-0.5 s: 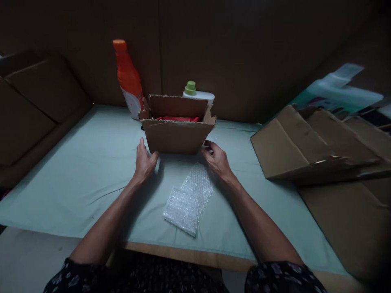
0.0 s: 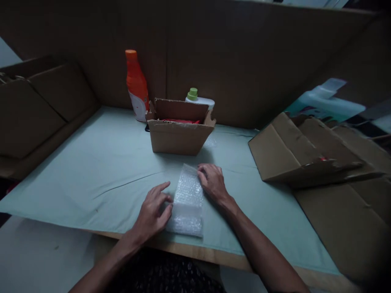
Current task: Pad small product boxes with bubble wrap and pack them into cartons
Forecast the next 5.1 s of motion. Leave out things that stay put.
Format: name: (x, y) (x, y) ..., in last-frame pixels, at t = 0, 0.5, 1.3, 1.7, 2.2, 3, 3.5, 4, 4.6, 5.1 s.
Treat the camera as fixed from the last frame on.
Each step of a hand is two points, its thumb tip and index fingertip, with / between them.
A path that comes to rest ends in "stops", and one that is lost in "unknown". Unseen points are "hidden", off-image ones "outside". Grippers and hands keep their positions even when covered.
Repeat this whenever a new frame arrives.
open carton with red snack bag: (180, 132) (180, 132) (180, 132) (180, 132) (180, 132) (180, 132) (181, 138) (164, 191) (161, 190) (159, 191)
bubble wrap sheets: (187, 202) (180, 198) (179, 194) (176, 189) (177, 193) (197, 208) (248, 201) (217, 154) (129, 172) (129, 175)
left hand: (167, 204)/(172, 204) (177, 236)/(182, 238) (173, 226)/(177, 208) (171, 213)/(173, 198) (169, 202)/(166, 188) (175, 174)/(173, 151) (161, 151)/(166, 156) (123, 207)/(134, 200) stops
right hand: (199, 170)/(197, 171) (200, 202)/(193, 184) (188, 217)/(181, 215) (188, 215)/(181, 207) (184, 211)/(180, 202) (198, 205)/(199, 210) (249, 192)/(247, 190) (211, 165)/(216, 146) (135, 171)/(147, 177) (136, 179)/(144, 184)

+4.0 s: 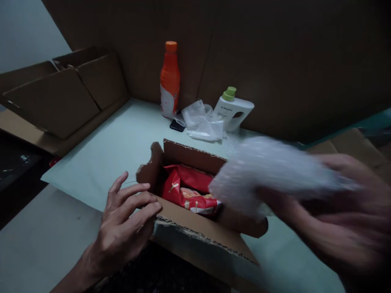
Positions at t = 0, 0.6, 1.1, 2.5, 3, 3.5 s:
open carton with red snack bag: (192, 203) (192, 202) (190, 203) (253, 193) (198, 194) hidden
bubble wrap sheets: (269, 175) (160, 175) (158, 177) (216, 176) stops
left hand: (148, 209)/(162, 207) (150, 208)/(162, 204) (150, 209)/(161, 204) (203, 202)/(199, 181) (170, 204)/(163, 194) (218, 230)/(214, 201)
right hand: (262, 190)/(272, 166) (165, 175)/(177, 184) (164, 183)/(172, 190) (259, 224)/(259, 219) (227, 241)/(252, 193) unknown

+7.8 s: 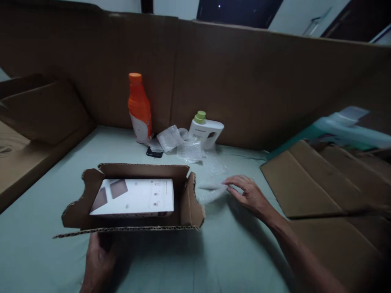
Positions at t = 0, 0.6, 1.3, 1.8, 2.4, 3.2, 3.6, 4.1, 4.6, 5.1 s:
open carton with white product box: hidden (132, 204) (132, 209) (131, 210) (160, 173) stops
bubble wrap sheet: (212, 189) (232, 228) (232, 228) (232, 228) (232, 228) (188, 266) (184, 267) outside outside (225, 266)
bubble wrap sheet: (170, 138) (170, 138) (219, 146) (230, 208) (225, 203) (224, 225) (244, 229) (208, 207) stops
right hand: (227, 186)/(220, 182) (181, 146)/(175, 142) (247, 155)/(239, 150) (216, 237)/(203, 212) (211, 215)/(202, 195) (232, 231)/(226, 218) (253, 208)/(244, 205) outside (285, 285)/(273, 254) (218, 216)/(216, 203)

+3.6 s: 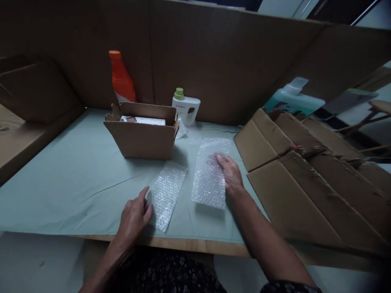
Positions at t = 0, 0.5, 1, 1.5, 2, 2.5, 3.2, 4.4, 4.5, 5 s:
bubble wrap sheet: (165, 195) (148, 232) (208, 209) (198, 200) (194, 199) (189, 196) (183, 191) (178, 201) (178, 200) (184, 174)
bubble wrap sheet: (211, 173) (187, 163) (187, 163) (187, 163) (187, 163) (187, 168) (182, 174) hidden hidden hidden
left hand: (148, 204)/(146, 188) (132, 224)/(140, 200) (189, 245)/(190, 211) (199, 213)/(186, 196) (185, 216)/(176, 195) (169, 216)/(187, 193) (178, 199)/(174, 181) (178, 201)/(173, 189) (175, 199)/(173, 191) (153, 175)/(147, 159)
right hand: (215, 154)/(212, 157) (185, 224)/(183, 237) (217, 179)/(215, 169) (195, 170)/(194, 162) (199, 175)/(199, 162) (200, 197)/(192, 197) (193, 206)/(185, 198) (188, 201)/(186, 194) (187, 203)/(185, 190) (192, 175)/(187, 170)

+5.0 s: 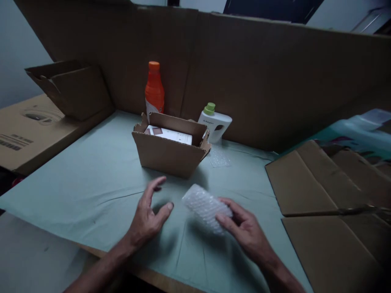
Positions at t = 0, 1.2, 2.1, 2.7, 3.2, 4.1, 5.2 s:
open carton with white product box: (170, 149) (174, 148) (219, 174) (156, 196) (221, 204) (278, 177) (278, 170)
bubble wrap sheet: (206, 208) hidden (253, 174) (253, 174) (253, 174) (253, 174) hidden
left hand: (170, 201)/(166, 179) (160, 148)/(170, 138) (179, 189)/(172, 166) (126, 220)/(120, 198) (198, 203)/(190, 187) (269, 209)/(262, 181) (198, 238)/(207, 219)

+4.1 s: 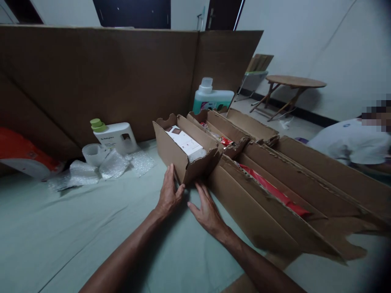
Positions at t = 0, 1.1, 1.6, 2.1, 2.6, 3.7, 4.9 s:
open carton with white and red pouch: outside outside outside outside outside (27, 272) (92, 202)
left hand: (185, 184)/(173, 164) (136, 271)/(140, 239) (54, 260)/(60, 247) (45, 266)/(51, 249) outside outside (43, 252)/(44, 249)
right hand: (190, 200)/(194, 179) (177, 203)/(175, 193) (109, 167)/(111, 164) (84, 190)/(82, 178) (83, 184)/(86, 176) (93, 238)/(86, 227) (84, 156)/(82, 155)

